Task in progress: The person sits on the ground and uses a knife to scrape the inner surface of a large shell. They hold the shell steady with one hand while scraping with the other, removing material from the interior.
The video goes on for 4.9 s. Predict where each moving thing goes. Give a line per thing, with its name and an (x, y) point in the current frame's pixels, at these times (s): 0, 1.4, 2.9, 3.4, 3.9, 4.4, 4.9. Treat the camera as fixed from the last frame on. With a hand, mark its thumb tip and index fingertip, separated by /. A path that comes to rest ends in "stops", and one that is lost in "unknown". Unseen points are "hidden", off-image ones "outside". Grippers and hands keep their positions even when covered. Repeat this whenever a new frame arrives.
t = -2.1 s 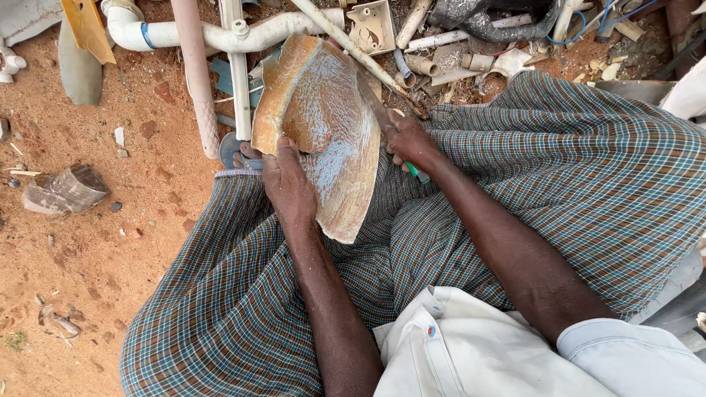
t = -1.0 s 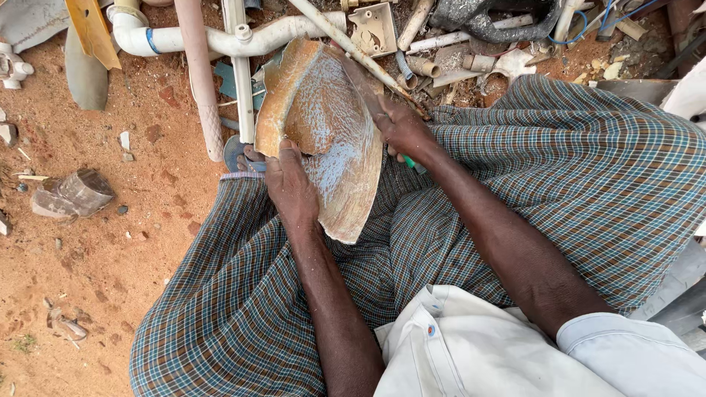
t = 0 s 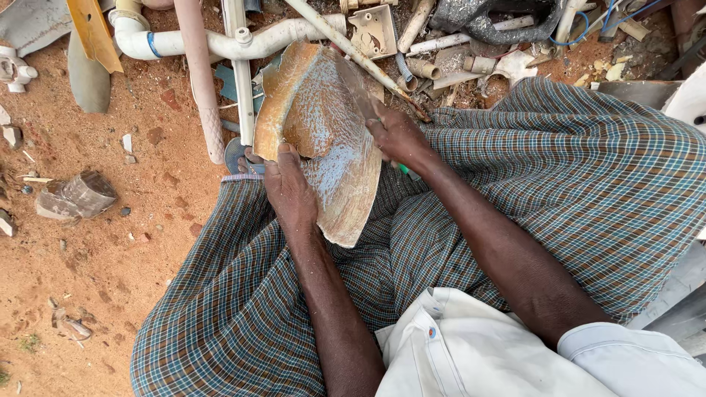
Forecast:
knife with green handle: (371, 117) (379, 127) (375, 122) (382, 121) (391, 118) (392, 120) (390, 125)
left hand: (282, 151)/(287, 140) (281, 155)/(298, 158) (279, 157)/(291, 159) (283, 157)/(295, 162) (280, 159)/(293, 169) (279, 165)/(279, 157) (276, 168)/(280, 167)
right hand: (369, 126)/(376, 100) (374, 134)/(381, 111) (379, 129)/(384, 104) (382, 121)/(389, 101) (390, 128)/(396, 109) (393, 130)/(400, 111) (385, 129)/(392, 107)

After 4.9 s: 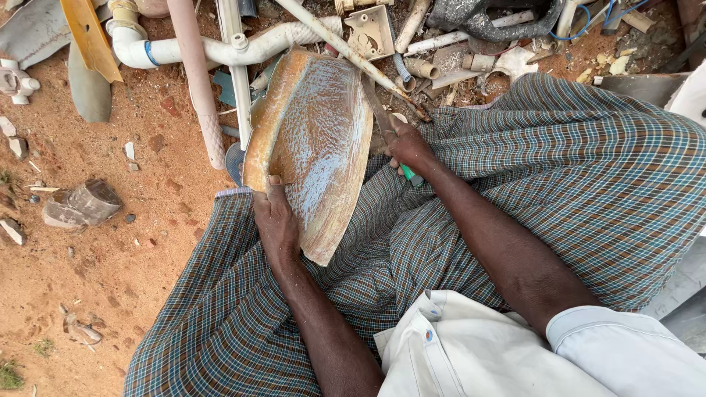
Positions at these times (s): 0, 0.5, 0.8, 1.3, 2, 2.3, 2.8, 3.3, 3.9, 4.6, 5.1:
large brown and blue shell-like piece: (312, 150) (314, 159) (341, 130) (349, 141) (369, 147) (374, 148) (389, 142) (387, 141) (393, 142) (392, 138) (387, 139)
knife with green handle: (386, 128) (375, 127) (411, 109) (417, 124) (425, 119) (428, 116) (417, 102) (428, 93) (435, 92) (428, 95) (423, 101)
left hand: (269, 176)/(274, 174) (274, 180)/(286, 191) (289, 185)/(299, 193) (302, 179)/(314, 178) (324, 181)/(325, 170) (335, 172)/(330, 165) (362, 173)/(361, 168) (349, 175)/(357, 185) (359, 171)/(369, 184) stops
right hand: (382, 133)/(388, 110) (378, 131)/(385, 103) (413, 120)/(423, 92) (418, 137)/(431, 111) (427, 127)/(437, 104) (427, 124)/(437, 101) (422, 121)/(428, 94) (429, 107)/(437, 81) (438, 108)/(443, 82) (432, 109)/(439, 78) (429, 111)/(431, 81)

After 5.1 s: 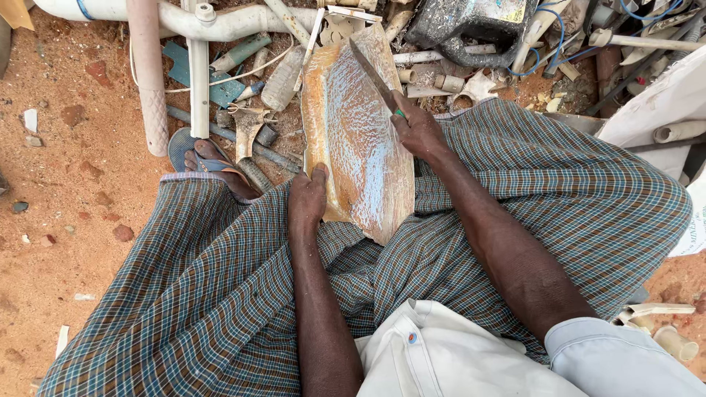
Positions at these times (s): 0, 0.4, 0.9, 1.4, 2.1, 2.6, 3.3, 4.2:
knife with green handle: (392, 104) (394, 102) (382, 112) (396, 107) (398, 101) (402, 93) (407, 81) (375, 98)
right hand: (396, 114)/(401, 86) (396, 110)/(398, 83) (387, 120)/(392, 89) (396, 119)/(403, 90) (393, 118)/(402, 95) (404, 102)/(410, 76) (410, 93)/(413, 63) (388, 115)/(380, 90)

